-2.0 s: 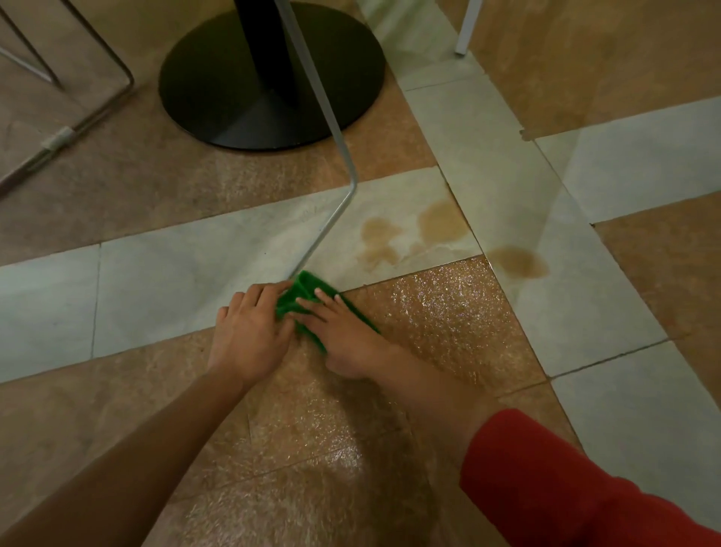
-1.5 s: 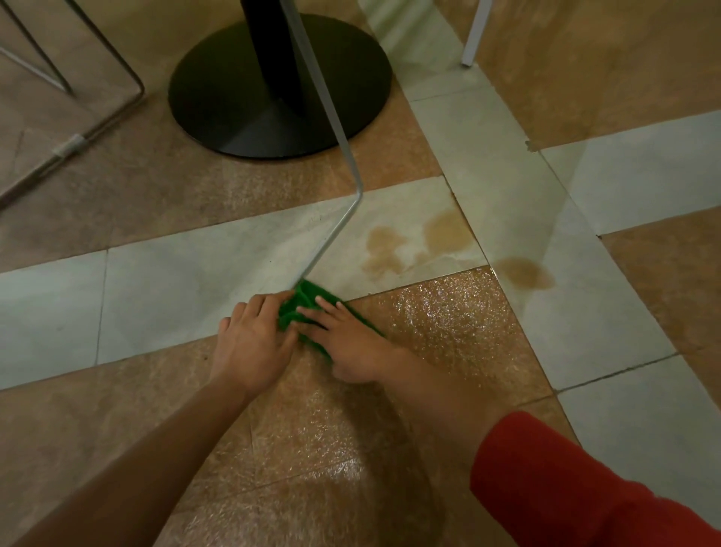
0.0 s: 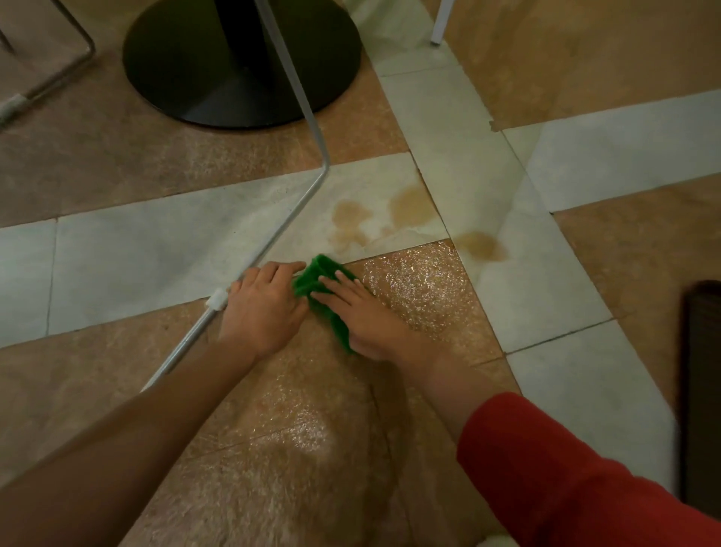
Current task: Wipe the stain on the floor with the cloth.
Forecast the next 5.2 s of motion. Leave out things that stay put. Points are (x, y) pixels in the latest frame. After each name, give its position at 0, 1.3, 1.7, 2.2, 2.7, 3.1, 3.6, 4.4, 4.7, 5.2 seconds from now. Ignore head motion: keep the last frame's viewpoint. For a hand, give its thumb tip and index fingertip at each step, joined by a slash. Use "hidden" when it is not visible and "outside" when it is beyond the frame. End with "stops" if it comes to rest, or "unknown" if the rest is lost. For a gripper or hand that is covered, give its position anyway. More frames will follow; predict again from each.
green cloth: (328, 293) (460, 296) (493, 302) (514, 289) (541, 271) (526, 249) (515, 237) (493, 250) (479, 251) (483, 263)
left hand: (308, 295)/(304, 260) (432, 271)/(434, 239) (451, 270)/(452, 239) (461, 276)/(464, 247) (465, 276)/(464, 250) (466, 270)/(471, 240) (460, 280)/(453, 247) (447, 270)/(444, 234) (450, 269)/(448, 231) (454, 269)/(452, 232)
right hand: (349, 318)/(314, 280) (457, 323)/(448, 283) (489, 324)/(477, 293) (514, 305)/(507, 269) (532, 284)/(534, 249) (518, 264)/(520, 228) (503, 252)/(505, 215) (490, 264)/(482, 228) (477, 272)/(462, 236) (478, 285)/(466, 249)

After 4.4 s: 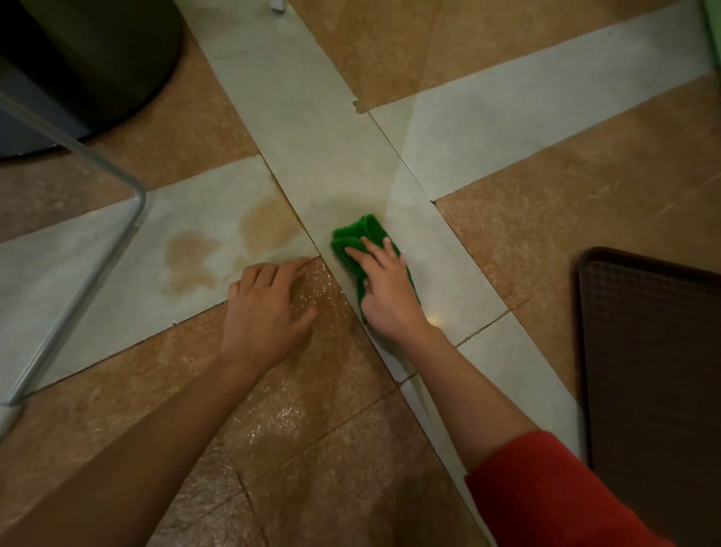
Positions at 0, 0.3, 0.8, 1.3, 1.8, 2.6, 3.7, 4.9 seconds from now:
green cloth: (368, 261) (352, 266) (357, 281) (351, 287) (410, 301) (368, 218) (388, 201) (360, 264)
left hand: (313, 301)/(303, 257) (316, 299)/(306, 252) (320, 298)/(311, 252) (319, 299)/(310, 254) (366, 300)/(356, 260) (328, 281)/(323, 239) (324, 269)/(316, 228) (312, 279)/(304, 237)
right hand: (367, 278)/(352, 237) (353, 291)/(329, 252) (356, 307)/(334, 267) (352, 309)/(327, 275) (416, 324)/(391, 290) (376, 238)/(350, 202) (380, 220)/(366, 178) (360, 286)/(338, 254)

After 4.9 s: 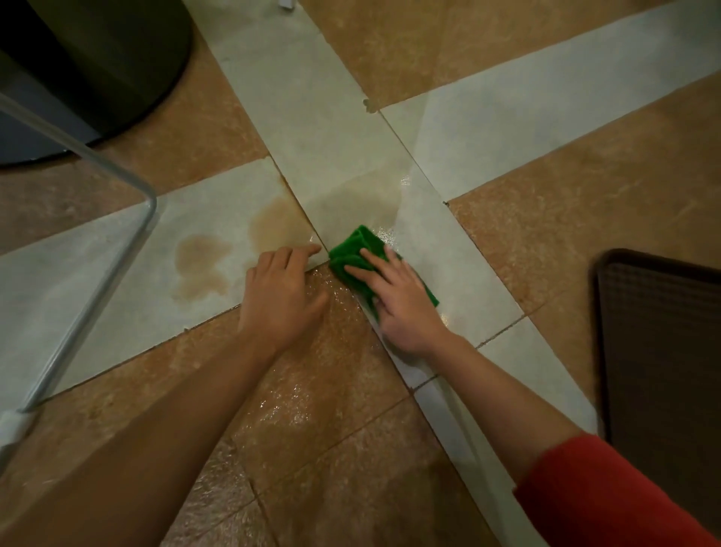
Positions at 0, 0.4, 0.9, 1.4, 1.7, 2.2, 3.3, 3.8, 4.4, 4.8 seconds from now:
green cloth: (373, 268) (337, 304) (305, 336) (258, 370) (269, 333) (381, 300) (434, 281) (400, 263) (358, 267) (291, 312)
left hand: (324, 284)/(316, 241) (301, 305)/(288, 259) (240, 335)/(226, 283) (200, 367)/(189, 314) (224, 375)/(222, 323) (299, 354)/(295, 302) (357, 327)/(352, 281) (340, 336)/(318, 293) (291, 339)/(266, 287) (253, 342)/(233, 292)
right hand: (373, 291)/(350, 258) (321, 341)/(309, 294) (296, 365)/(274, 320) (251, 403)/(213, 365) (256, 367)/(230, 324) (377, 316)/(367, 271) (424, 298)/(412, 258) (391, 279)/(376, 241) (344, 291)/(330, 242) (279, 345)/(258, 300)

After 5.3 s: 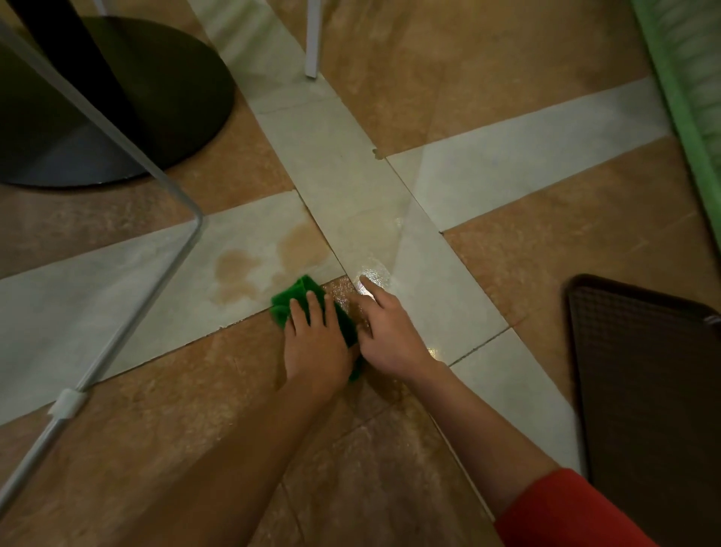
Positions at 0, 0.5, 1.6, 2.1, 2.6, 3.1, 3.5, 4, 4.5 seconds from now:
green cloth: (312, 319) (212, 331) (239, 266) (271, 256) (276, 253) (288, 228) (301, 227) (311, 244) (326, 265)
left hand: (356, 331)/(324, 286) (242, 352)/(222, 296) (256, 273)/(246, 239) (291, 263)/(278, 232) (297, 260)/(285, 227) (313, 235)/(295, 199) (321, 240)/(314, 201) (328, 261)/(327, 227) (340, 284)/(342, 245)
right hand: (361, 322)/(349, 285) (342, 330)/(331, 291) (329, 294)/(334, 258) (343, 288)/(352, 253) (351, 281)/(361, 248) (355, 284)/(363, 251) (361, 280)/(368, 250) stops

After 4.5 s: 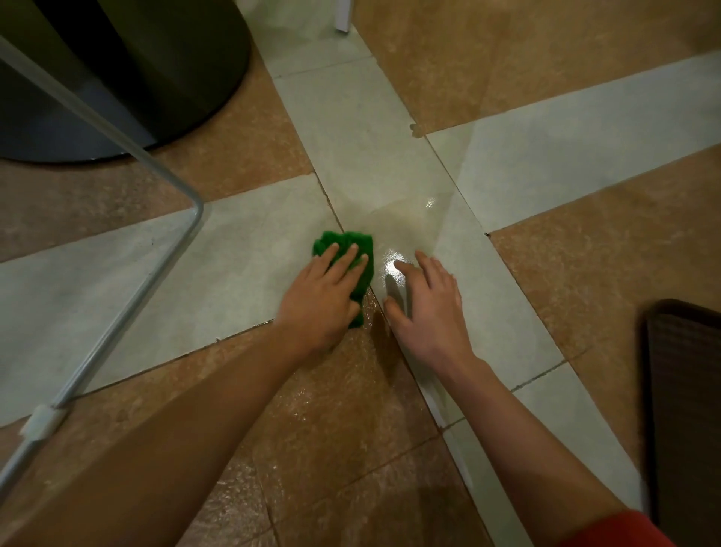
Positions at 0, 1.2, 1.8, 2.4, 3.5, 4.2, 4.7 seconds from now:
green cloth: (345, 270) (335, 212) (360, 250) (371, 257) (251, 272) (345, 238) (387, 232)
left hand: (360, 293)/(365, 246) (356, 228)/(354, 191) (369, 279)/(381, 242) (391, 279)/(396, 238) (270, 290)/(270, 246) (371, 252)/(363, 213) (411, 249)/(409, 214)
right hand: (385, 293)/(396, 255) (399, 285)/(409, 247) (417, 288)/(428, 248) (410, 295)/(421, 252) (354, 298)/(367, 251) (436, 313)/(452, 266) (488, 332)/(505, 284)

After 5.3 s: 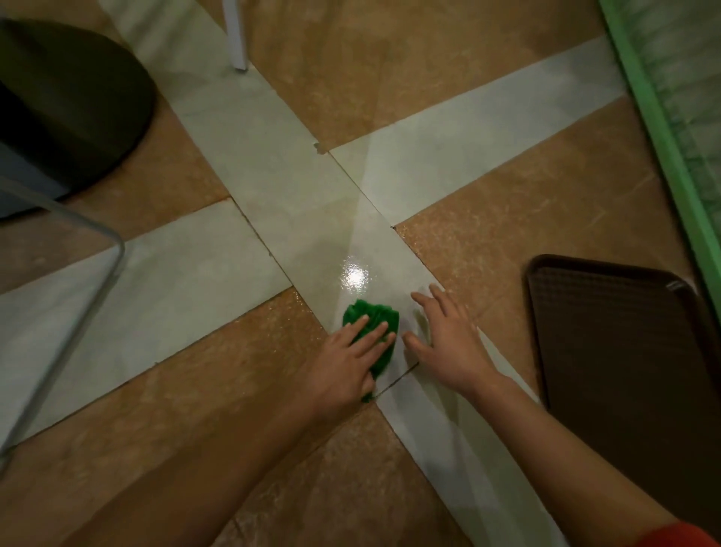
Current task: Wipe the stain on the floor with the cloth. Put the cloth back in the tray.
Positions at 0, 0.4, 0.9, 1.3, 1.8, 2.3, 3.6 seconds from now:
green cloth: (370, 339) (313, 397) (263, 433) (256, 448) (269, 432) (363, 410) (651, 512)
left hand: (379, 372)/(395, 332) (306, 444)/(326, 397) (244, 434)/(233, 387) (251, 431)/(242, 418) (271, 413)/(263, 410) (336, 447)/(337, 395) (631, 512)/(632, 489)
right hand: (402, 328)/(412, 285) (339, 364)/(339, 324) (269, 413)/(285, 367) (260, 410)/(285, 400) (266, 403)/(294, 381) (418, 382)/(402, 351) (698, 516)/(686, 492)

